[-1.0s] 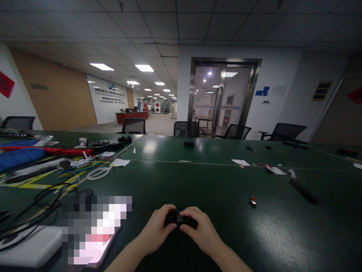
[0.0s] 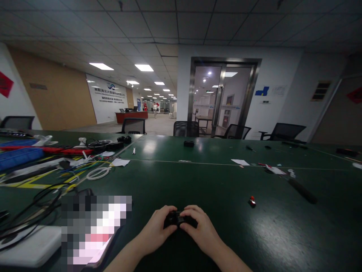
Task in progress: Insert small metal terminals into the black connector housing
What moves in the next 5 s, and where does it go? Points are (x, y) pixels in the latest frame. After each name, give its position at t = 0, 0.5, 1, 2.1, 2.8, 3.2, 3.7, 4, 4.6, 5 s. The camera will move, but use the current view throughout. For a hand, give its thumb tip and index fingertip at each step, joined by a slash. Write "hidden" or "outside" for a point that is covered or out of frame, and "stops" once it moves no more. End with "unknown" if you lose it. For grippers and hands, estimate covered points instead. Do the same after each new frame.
small metal terminal: (181, 219) (184, 215) (191, 206) (202, 199) (206, 198) (205, 198) (192, 206) (179, 218) (177, 217) (176, 219)
right hand: (184, 225)/(180, 218) (185, 219)/(182, 212) (192, 212)/(191, 201) (204, 203)/(203, 195) (208, 202)/(207, 195) (207, 202)/(206, 195) (192, 211)/(190, 203) (182, 223)/(178, 216) (181, 224)/(178, 207) (178, 224)/(177, 211)

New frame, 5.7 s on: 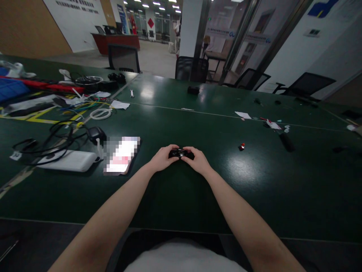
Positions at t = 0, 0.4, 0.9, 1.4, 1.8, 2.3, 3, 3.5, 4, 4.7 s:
small metal terminal: (181, 155) (181, 154) (182, 151) (182, 149) (182, 149) (182, 151) (192, 144) (202, 140) (206, 139) (186, 150)
left hand: (178, 158)/(179, 148) (178, 158)/(180, 148) (178, 156)/(179, 143) (174, 142)/(184, 145) (174, 142)/(185, 143) (174, 141)/(184, 142) (173, 140)/(185, 142) (174, 140)/(185, 143) (173, 140)/(185, 143) (176, 142)/(187, 144)
right hand: (183, 158)/(182, 149) (182, 159)/(182, 149) (185, 156)/(185, 145) (186, 154)/(185, 143) (188, 154)/(184, 144) (185, 155)/(180, 150) (193, 147)/(193, 142) (201, 143)/(202, 139) (209, 139)/(208, 136) (188, 153)/(186, 148)

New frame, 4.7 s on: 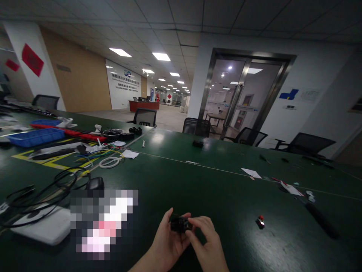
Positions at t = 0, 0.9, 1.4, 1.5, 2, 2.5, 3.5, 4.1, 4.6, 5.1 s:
right hand: (189, 232)/(186, 223) (186, 234)/(180, 226) (187, 234)/(180, 226) (188, 234)/(180, 226) (187, 234)/(180, 224) (187, 233)/(180, 225) (185, 233)/(180, 224) (184, 233)/(179, 225) (184, 232)/(180, 224) (184, 233)/(180, 228)

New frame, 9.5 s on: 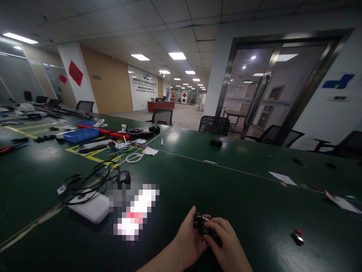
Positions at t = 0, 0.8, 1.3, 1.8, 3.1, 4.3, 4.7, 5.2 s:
small metal terminal: (205, 229) (207, 227) (205, 228) (206, 229) (206, 229) (245, 216) (260, 215) (262, 216)
left hand: (196, 206)/(208, 216) (196, 205)/(208, 215) (197, 206)/(208, 216) (197, 207)/(207, 216) (197, 235)/(203, 218) stops
right hand: (208, 235)/(202, 226) (210, 234)/(204, 225) (208, 235)/(202, 227) (210, 235)/(204, 221) (210, 239)/(204, 226) (244, 222)/(245, 212) (259, 221)/(260, 213) (263, 221)/(263, 212)

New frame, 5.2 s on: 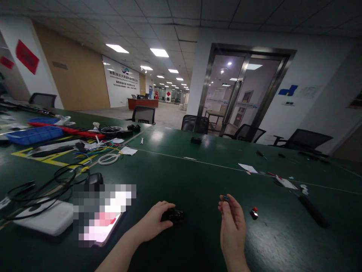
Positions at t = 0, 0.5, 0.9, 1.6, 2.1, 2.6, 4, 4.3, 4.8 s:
small metal terminal: (225, 199) (215, 199) (184, 213) (177, 220) stops
right hand: (225, 203)/(226, 196) (214, 205)/(217, 196) (187, 217)/(185, 208) (180, 226)/(175, 217) (180, 227)/(175, 219) (183, 227)/(181, 208) (183, 227)/(181, 210) (182, 227)/(179, 215) (181, 227)/(178, 219)

